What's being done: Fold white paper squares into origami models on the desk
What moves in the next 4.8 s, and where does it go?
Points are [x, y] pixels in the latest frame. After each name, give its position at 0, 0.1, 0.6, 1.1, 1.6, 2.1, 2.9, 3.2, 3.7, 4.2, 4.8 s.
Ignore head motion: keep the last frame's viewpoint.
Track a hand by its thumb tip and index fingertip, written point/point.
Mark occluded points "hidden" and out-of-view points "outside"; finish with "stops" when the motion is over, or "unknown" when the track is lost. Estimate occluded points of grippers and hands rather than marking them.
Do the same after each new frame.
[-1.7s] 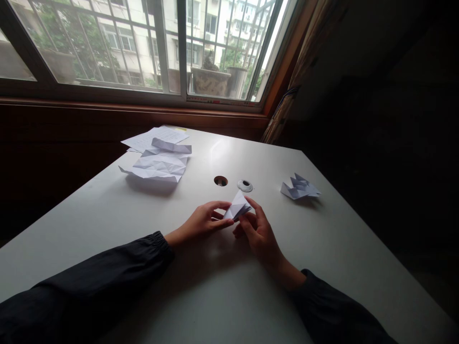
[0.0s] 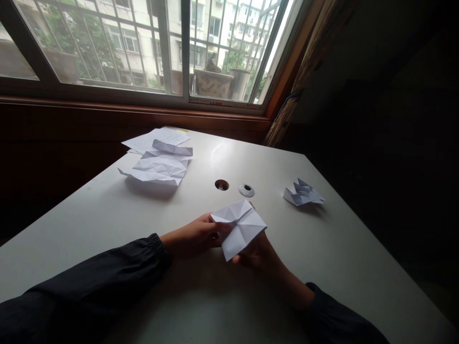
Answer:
white origami paper: [239, 228] [239, 229] [238, 220] [220, 227] [227, 229] [237, 219] [245, 238] [237, 222] [225, 205] [222, 209] [157, 167]
left hand: [231, 227]/[238, 223] [232, 228]/[238, 223] [230, 220]/[233, 213] [224, 213]/[219, 199] [235, 231]/[233, 206] [229, 237]/[244, 213] [232, 224]/[240, 205] [222, 208]/[225, 196] [189, 185]/[192, 173] [191, 191]/[197, 184] [155, 175]/[142, 175]
right hand: [233, 258]/[245, 207] [232, 266]/[252, 204] [239, 232]/[237, 229] [234, 248]/[239, 209] [238, 236]/[247, 208] [238, 232]/[241, 208] [249, 228]/[243, 224] [254, 217]/[253, 211] [272, 207]/[276, 200] [276, 209]/[278, 203] [285, 208]/[282, 204]

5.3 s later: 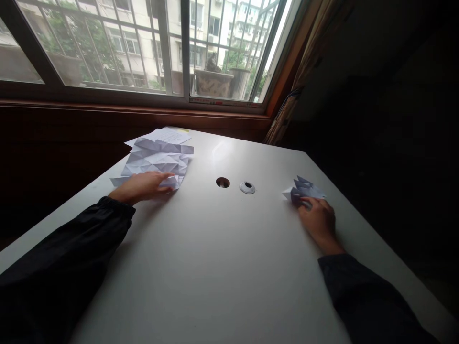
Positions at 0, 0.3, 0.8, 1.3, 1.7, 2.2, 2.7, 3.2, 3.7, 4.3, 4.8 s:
white origami paper boat: [296, 194] [289, 192] [271, 194] [232, 220] [232, 219] [240, 214] [231, 220] [233, 215] [236, 215] [236, 210] [232, 211]
right hand: [304, 207]/[301, 199] [301, 203]/[300, 193] [275, 207]/[275, 206] [243, 225]/[241, 210] [239, 224]/[235, 217] [246, 216]/[243, 212] [230, 236]/[232, 209] [234, 229]/[238, 210] [236, 226]/[236, 213] [239, 222]/[243, 207] [235, 227]/[242, 209]

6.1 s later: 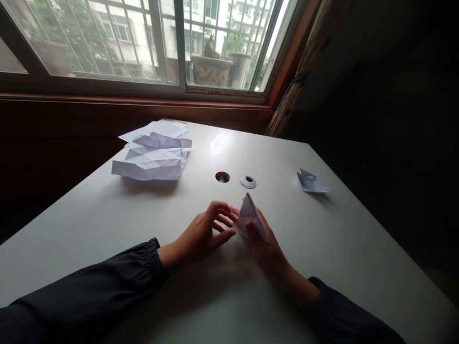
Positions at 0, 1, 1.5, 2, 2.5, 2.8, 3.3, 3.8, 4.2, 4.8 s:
white origami paper boat: [250, 217] [241, 221] [237, 235] [238, 231] [235, 226] [240, 221] [226, 217] [243, 226] [241, 224] [242, 228]
left hand: [237, 236]/[234, 212] [232, 227]/[235, 221] [233, 229]/[238, 224] [234, 224]/[240, 219] [233, 242]/[242, 225] [227, 214]/[234, 209] [224, 209]/[218, 190] [234, 227]/[238, 201] [238, 239]/[238, 201] [228, 235]/[246, 210]

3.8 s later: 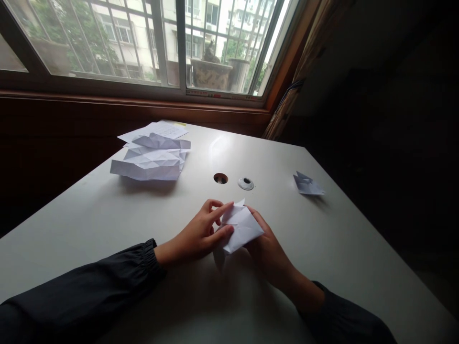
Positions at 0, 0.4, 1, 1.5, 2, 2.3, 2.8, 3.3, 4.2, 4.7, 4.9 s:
white origami paper boat: [240, 227] [238, 225] [239, 229] [239, 238] [245, 242] [238, 228] [258, 248] [254, 246] [269, 239] [264, 241] [253, 230]
left hand: [231, 228]/[235, 203] [235, 241]/[235, 202] [224, 237]/[243, 212] [224, 236]/[246, 211] [224, 239]/[245, 211] [226, 224]/[235, 216] [229, 239]/[256, 230] [228, 228]/[244, 217] [235, 242]/[252, 230] [226, 232]/[243, 219] [220, 222]/[236, 210]
right hand: [240, 222]/[238, 207] [237, 223]/[234, 205] [245, 213]/[236, 201] [243, 224]/[239, 204] [249, 221]/[239, 216] [253, 218]/[245, 214] [255, 236]/[241, 214] unknown

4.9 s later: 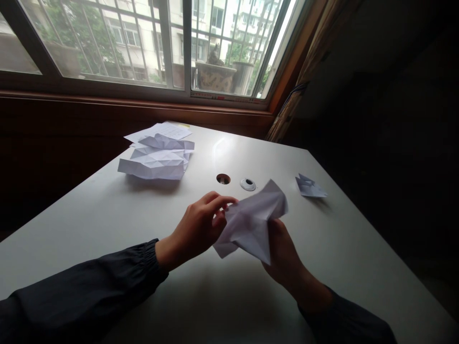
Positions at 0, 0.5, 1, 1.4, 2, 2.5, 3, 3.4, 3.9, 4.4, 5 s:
white origami paper boat: [252, 222] [240, 215] [238, 201] [243, 215] [168, 131] [151, 160] [152, 162] [156, 158] [154, 159] [153, 160] [162, 164]
white origami paper boat: [308, 188] [308, 188] [308, 188] [308, 188] [308, 188] [308, 188] [306, 188] [303, 189] [270, 193] [265, 194] [233, 207]
left hand: [223, 214]/[237, 204] [218, 202]/[226, 190] [195, 191]/[209, 182] [205, 203]/[208, 198] [158, 149]/[155, 141] [154, 184]/[149, 184] [145, 193]/[144, 187] [145, 178]/[143, 177] unknown
right hand: [259, 214]/[248, 212] [254, 211]/[252, 203] [272, 201]/[274, 196] [271, 204]/[274, 192] [289, 198]/[288, 194] [317, 202]/[319, 191] [316, 203]/[317, 197] [313, 202]/[312, 199] [289, 202]/[286, 198] [284, 204]/[280, 201] [253, 216]/[246, 211]

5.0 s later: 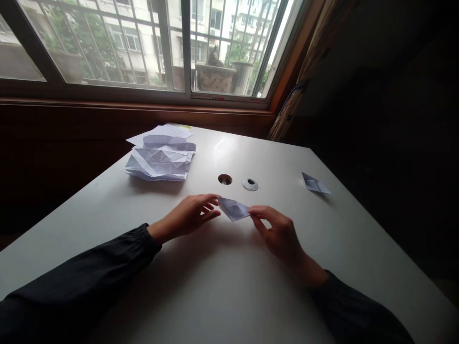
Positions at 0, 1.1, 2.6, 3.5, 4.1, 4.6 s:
white origami paper boat: [233, 208] [241, 220] [233, 194] [233, 198] [237, 207] [235, 212]
left hand: [221, 212]/[224, 200] [238, 220]/[238, 227] [229, 193]/[225, 192] [227, 194]/[231, 197] [233, 210]/[237, 208] [234, 214]/[240, 207]
right hand: [254, 217]/[247, 212] [250, 234]/[233, 207] [234, 204]/[235, 183] [220, 215]/[245, 177] [225, 243]/[241, 183] [224, 237]/[238, 189]

